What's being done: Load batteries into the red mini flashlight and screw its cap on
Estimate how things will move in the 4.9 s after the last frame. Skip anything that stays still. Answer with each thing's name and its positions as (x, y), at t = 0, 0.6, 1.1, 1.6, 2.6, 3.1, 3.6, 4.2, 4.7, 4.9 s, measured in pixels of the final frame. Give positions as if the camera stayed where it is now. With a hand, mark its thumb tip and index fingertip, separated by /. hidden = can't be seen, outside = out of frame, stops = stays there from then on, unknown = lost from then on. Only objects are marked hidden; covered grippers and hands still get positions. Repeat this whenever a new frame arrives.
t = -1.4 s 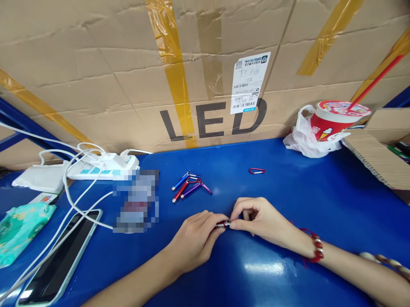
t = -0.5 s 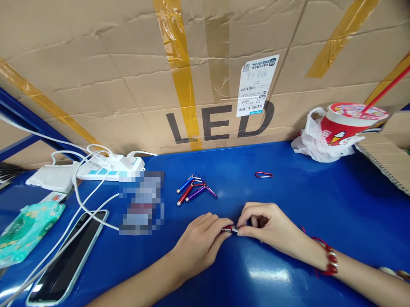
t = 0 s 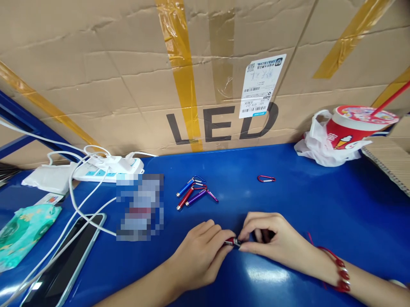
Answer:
red mini flashlight body: (229, 242) (232, 247) (233, 245) (235, 247) (228, 233) (230, 236) (228, 236) (229, 237) (233, 244) (232, 244)
small silver flashlight cap: (237, 243) (238, 247) (241, 248) (240, 246) (236, 233) (238, 237) (235, 237) (237, 239) (241, 244) (240, 244)
left hand: (231, 245)/(237, 241) (234, 246)/(236, 243) (233, 245)/(236, 247) (233, 246)/(238, 243) (230, 235)/(236, 232) (232, 239)/(237, 235) (230, 236)/(234, 238) (231, 239)/(236, 238) (235, 245)/(238, 247) (235, 246)/(237, 246)
right hand: (237, 248)/(239, 245) (239, 247)/(238, 254) (242, 248)/(242, 259) (239, 243)/(248, 270) (237, 239)/(243, 242) (244, 240)/(238, 233) (242, 240)/(236, 234) (244, 241)/(236, 235) (246, 244)/(241, 247) (242, 244)/(241, 248)

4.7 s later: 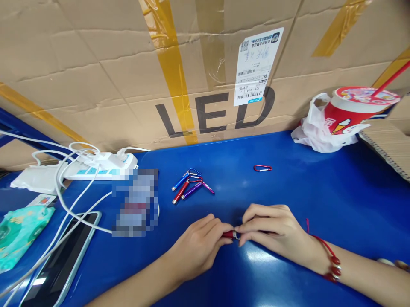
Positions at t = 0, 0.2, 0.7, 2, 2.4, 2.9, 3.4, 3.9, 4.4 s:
right hand: (240, 234)/(237, 237) (237, 235)/(236, 238) (229, 234)/(234, 236) (240, 240)/(238, 235) (240, 241)/(238, 236) (239, 242)/(239, 237) (240, 242)/(238, 237) (238, 241)/(238, 236) (242, 244)/(238, 234)

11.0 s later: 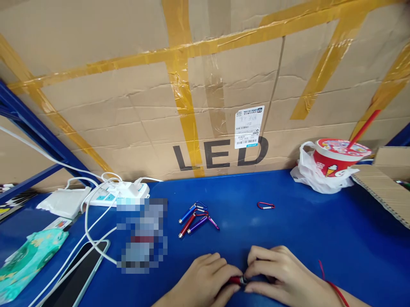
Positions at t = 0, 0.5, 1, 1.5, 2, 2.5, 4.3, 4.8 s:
red mini flashlight body: (234, 280) (234, 282) (232, 276) (232, 274) (233, 275) (232, 275) hidden (225, 275)
small silver flashlight cap: (243, 281) (242, 282) (240, 275) (241, 275) (242, 276) (241, 276) (248, 274) (259, 280)
left hand: (242, 286)/(241, 278) (238, 285)/(242, 280) (235, 279)/(240, 275) (237, 276)/(241, 274) stops
right hand: (246, 288)/(246, 284) (246, 288)/(245, 284) (246, 277)/(241, 277) (248, 278)/(243, 278) (250, 279)/(244, 279) (247, 275)/(242, 276) (253, 275)/(251, 275) (263, 278)/(263, 281)

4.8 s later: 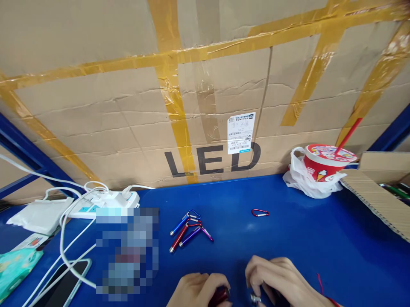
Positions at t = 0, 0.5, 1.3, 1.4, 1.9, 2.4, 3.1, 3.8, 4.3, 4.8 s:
red mini flashlight body: (219, 296) (218, 299) (219, 298) (219, 299) (221, 306) outside (219, 295) (226, 291) (219, 291) (220, 289)
small silver flashlight cap: (255, 299) (253, 297) (240, 294) (240, 295) (239, 287) (240, 286) (238, 277) (237, 289) (245, 295) (250, 293)
left hand: (232, 300)/(228, 290) (231, 302)/(229, 295) (229, 298)/(230, 295) (229, 297)/(231, 294) (233, 306)/(233, 300) outside/(233, 306) (227, 299)/(232, 289) (230, 299)/(238, 280) (227, 293)/(233, 282) (226, 292)/(233, 283)
right hand: (260, 297)/(260, 301) (262, 295)/(257, 298) (245, 287)/(238, 290) (245, 286)/(238, 288) (245, 281)/(236, 281) (245, 280)/(238, 281) (245, 281)/(241, 281) (244, 290)/(240, 288) (252, 295)/(249, 299) (261, 299)/(257, 299)

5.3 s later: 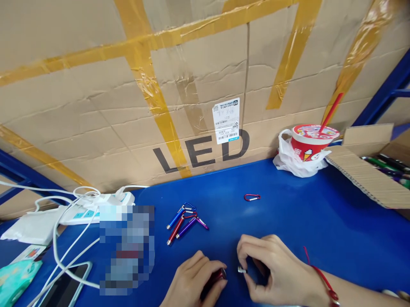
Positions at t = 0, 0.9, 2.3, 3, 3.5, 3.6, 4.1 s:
small silver flashlight cap: (242, 270) (234, 273) (230, 273) (239, 264) (238, 256) stops
right hand: (252, 275)/(245, 272) (243, 272)/(236, 274) (237, 270)/(232, 272) (248, 270)/(244, 266) (243, 258)/(242, 259) (243, 256)/(241, 257) (240, 256)/(243, 260)

